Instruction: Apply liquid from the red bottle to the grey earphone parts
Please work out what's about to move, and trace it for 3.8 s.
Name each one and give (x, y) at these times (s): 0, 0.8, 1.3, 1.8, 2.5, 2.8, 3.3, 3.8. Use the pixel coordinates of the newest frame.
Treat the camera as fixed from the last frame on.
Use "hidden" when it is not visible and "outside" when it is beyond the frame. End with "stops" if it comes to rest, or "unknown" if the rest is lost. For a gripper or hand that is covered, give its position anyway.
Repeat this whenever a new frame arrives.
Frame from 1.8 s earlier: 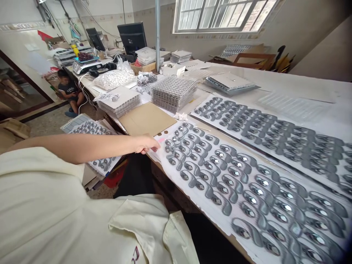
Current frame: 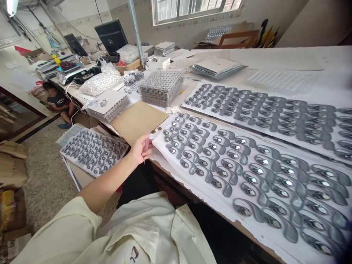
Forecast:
red squeeze bottle: hidden outside outside outside outside outside (300, 187) (265, 185)
pink stick tool: (147, 144) (171, 171) (193, 195) (211, 201) (246, 224) (204, 157) (198, 191) (200, 195)
white sheet of grey earphone parts: (242, 169) (221, 162) (209, 158) (201, 156) (201, 155) (207, 156) stops

